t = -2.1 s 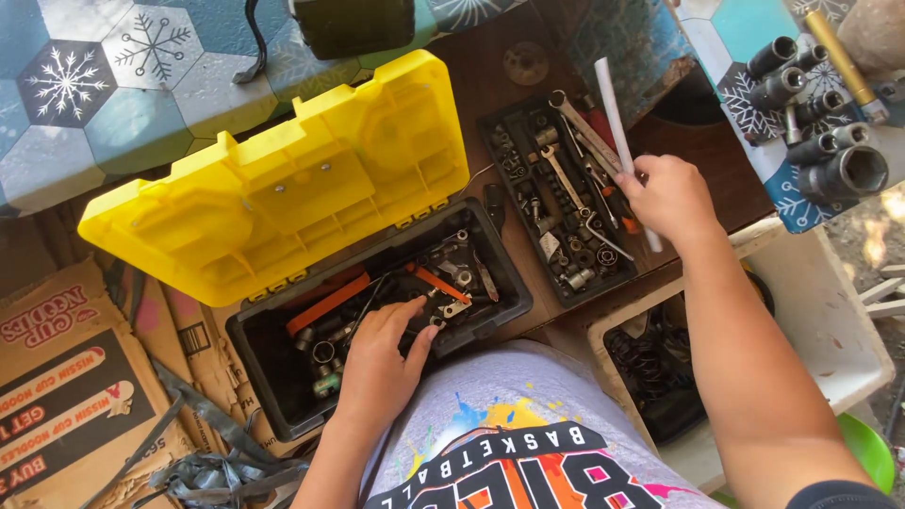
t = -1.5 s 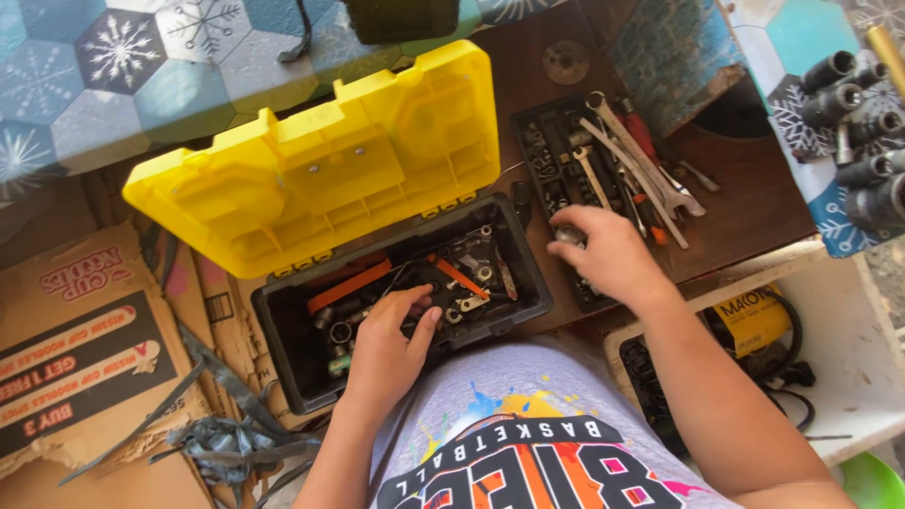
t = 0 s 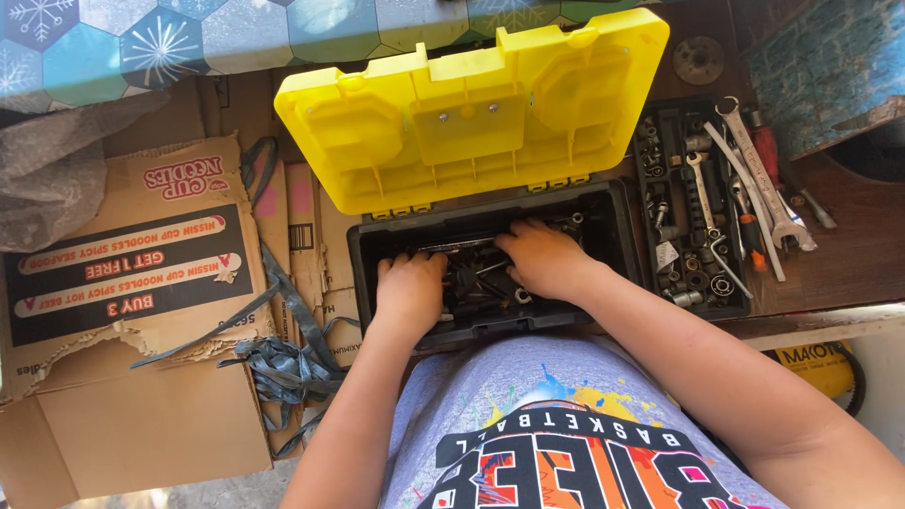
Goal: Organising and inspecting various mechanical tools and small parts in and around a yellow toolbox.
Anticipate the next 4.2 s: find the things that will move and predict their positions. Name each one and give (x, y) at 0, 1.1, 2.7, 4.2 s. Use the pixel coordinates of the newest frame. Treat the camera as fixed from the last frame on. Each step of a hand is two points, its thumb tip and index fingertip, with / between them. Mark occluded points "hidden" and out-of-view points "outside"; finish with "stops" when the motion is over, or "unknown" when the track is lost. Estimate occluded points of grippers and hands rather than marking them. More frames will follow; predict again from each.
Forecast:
wide orange plastic pry tool: hidden (377, 279) (614, 323) outside
black-handled tool: hidden hidden (631, 262) outside
left hand: (430, 282)/(440, 268) (388, 256)/(395, 260) (604, 271)/(627, 258) (487, 372)/(482, 351)
right hand: (513, 273)/(499, 244) (472, 276)/(470, 264) (618, 285)/(609, 281) outside

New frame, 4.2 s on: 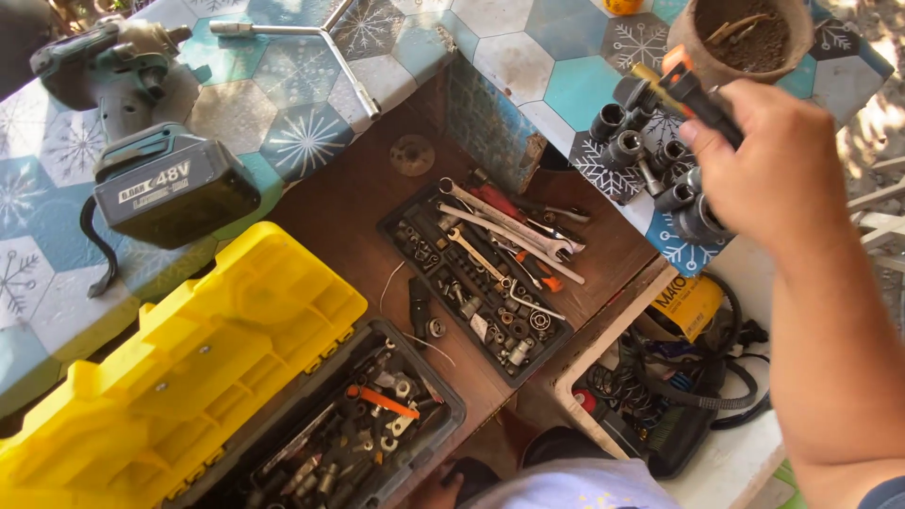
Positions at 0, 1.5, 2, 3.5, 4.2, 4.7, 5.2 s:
wide orange plastic pry tool: (682, 79) (472, 226) (468, 262) hidden (549, 262) (563, 245) (531, 175)
black-handled tool: (704, 107) (483, 228) hidden hidden hidden hidden hidden
left hand: (462, 481)/(448, 461) (430, 462)/(401, 426) (431, 466)/(400, 427) (422, 477)/(392, 437) (417, 480)/(386, 440) (418, 478)/(387, 444) (417, 488)/(383, 448)
right hand: (674, 138)/(700, 134) (476, 245)/(478, 233) (487, 264)/(475, 237) (470, 267)/(470, 221) (512, 242)/(488, 200) (533, 202)/(513, 171) (542, 180)/(535, 160)

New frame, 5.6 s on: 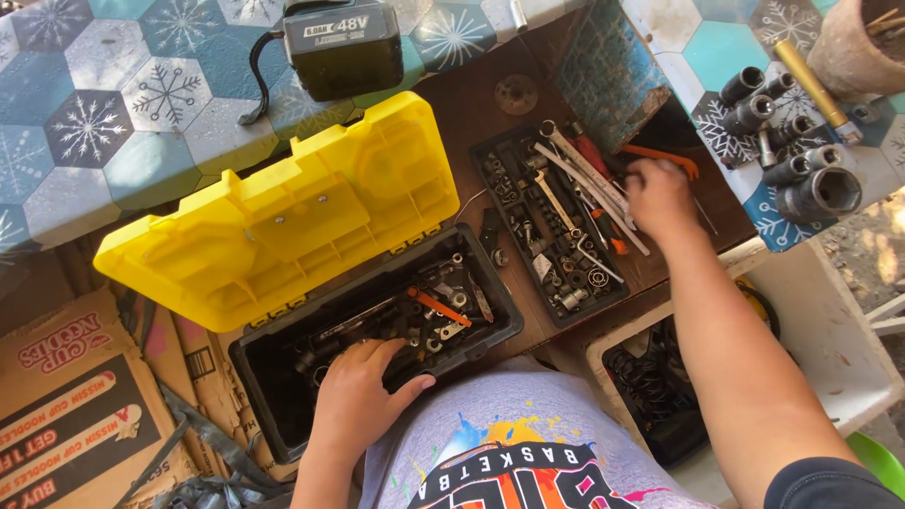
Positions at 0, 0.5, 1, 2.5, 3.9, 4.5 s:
thin white wire: (471, 199) (471, 199) (471, 199) (614, 166) (624, 150) (624, 150)
left hand: (431, 382)/(401, 341) (428, 373)/(400, 340) (426, 375)/(400, 343) (430, 372)/(399, 340) (312, 374)/(318, 343) (345, 352)/(349, 347)
right hand: (625, 185)/(627, 167) (533, 218)/(553, 213) (504, 260)/(487, 246) (573, 220)/(593, 205) (411, 324)/(390, 308) (395, 335)/(387, 331)

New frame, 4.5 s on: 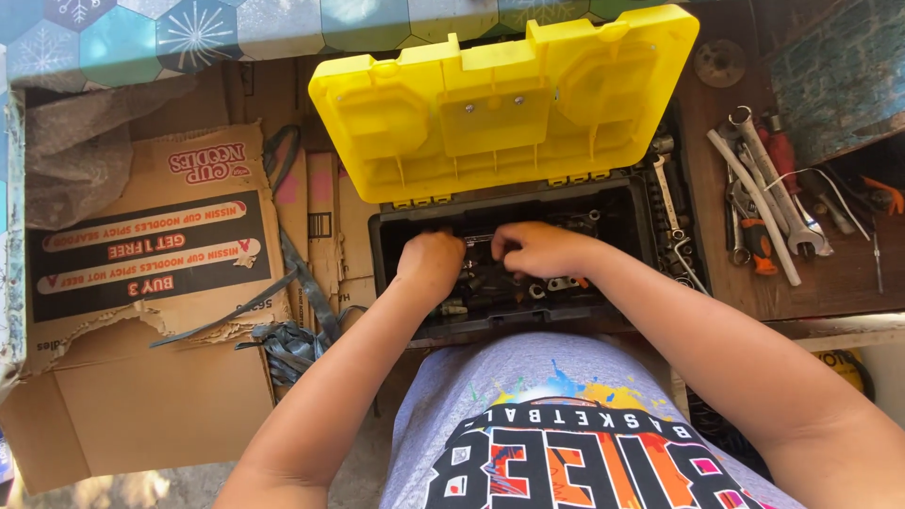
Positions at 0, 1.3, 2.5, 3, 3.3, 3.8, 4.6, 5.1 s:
dark metal socket: hidden (695, 249) outside outside outside outside outside hidden
dark metal socket: hidden (684, 288) outside outside outside outside hidden hidden
left hand: (445, 262)/(448, 259) (601, 262)/(607, 232) (575, 286)/(571, 270) (570, 285)/(565, 270) (569, 284)/(564, 269) (572, 283)/(568, 268) (573, 275)/(575, 253) (450, 283)/(459, 250)
right hand: (506, 267)/(497, 260) (690, 246)/(661, 252) outside outside outside outside outside (550, 262)/(524, 248)

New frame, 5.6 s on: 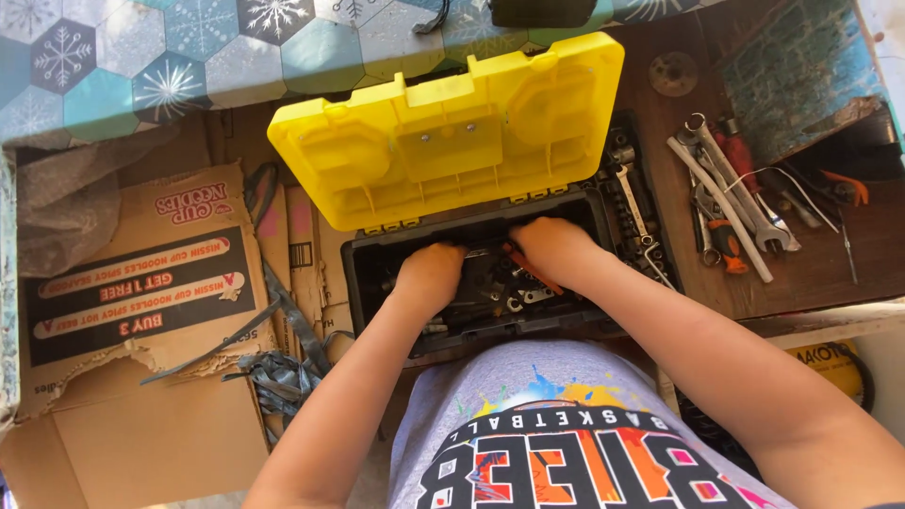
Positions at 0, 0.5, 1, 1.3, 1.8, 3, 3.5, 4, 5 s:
wide orange plastic pry tool: (846, 182) (846, 182) (846, 182) (846, 182) (846, 182) (846, 182) (846, 182) (846, 182) (818, 160)
narrow orange plastic pry tool: (534, 271) (534, 271) (534, 271) (534, 271) (534, 271) (604, 206) (706, 183) hidden hidden
long slim metal wrench: (478, 253) (478, 253) (429, 259) (447, 258) (689, 205) stops
thin metal bit: hidden hidden hidden hidden hidden hidden (427, 258) (430, 257) (473, 247)
left hand: (449, 272)/(459, 260) (440, 276)/(440, 253) (433, 296)/(433, 282) (418, 270)/(413, 258) (439, 306)/(439, 271) (441, 291)/(441, 287) (435, 303)/(434, 290) (447, 304)/(443, 297) (477, 258)/(473, 259)
right hand: (529, 250)/(523, 247) (511, 250)/(515, 243) (469, 258)/(473, 258) (485, 267)/(485, 259) (707, 222)/(709, 216) (616, 225)/(605, 222) (711, 200)/(713, 187) (698, 213)/(705, 202) (831, 183)/(830, 175)

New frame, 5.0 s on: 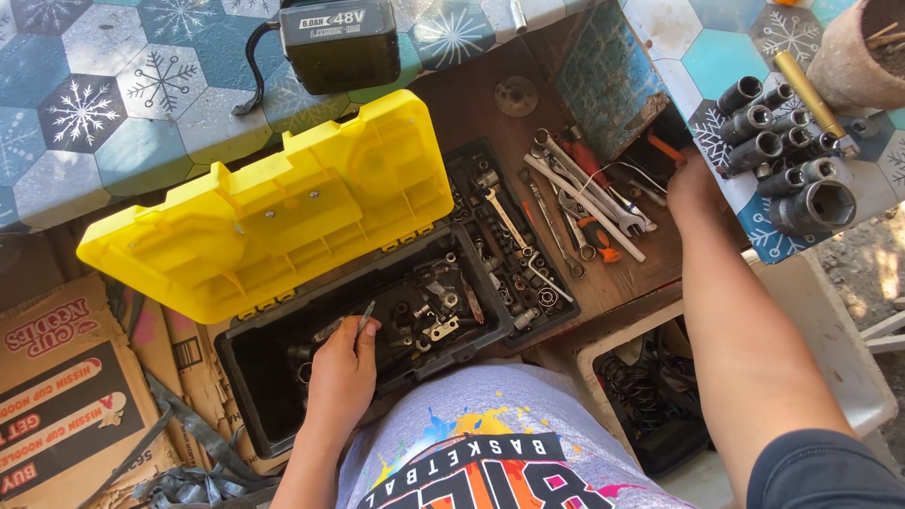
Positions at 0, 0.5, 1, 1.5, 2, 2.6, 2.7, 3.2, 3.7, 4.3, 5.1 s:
wide orange plastic pry tool: (666, 148) (552, 203) (560, 216) stops
thin metal bit: (366, 315) (376, 310) (398, 298) (453, 261) hidden hidden hidden hidden hidden hidden hidden
silver socket: hidden hidden hidden hidden hidden hidden hidden hidden hidden (487, 288) (580, 288)
left hand: (370, 326)/(371, 326) (370, 325)/(388, 308) (398, 336)/(409, 310) (413, 343)/(415, 321) (427, 345)/(421, 323) (307, 375)/(316, 359) (295, 371)/(303, 352) (259, 388)/(261, 369) (301, 389)/(304, 379) (341, 372)/(337, 362) (565, 336)/(545, 266)
right hand: (680, 167)/(677, 160) (561, 216)/(568, 198) (400, 315)/(391, 308) (456, 274)/(450, 271) (887, 129)/outside (423, 354)/(403, 336) (395, 360)/(374, 348) (358, 363)/(328, 349) (328, 358)/(332, 357) (493, 306)/(489, 279) (568, 305)/(577, 271)

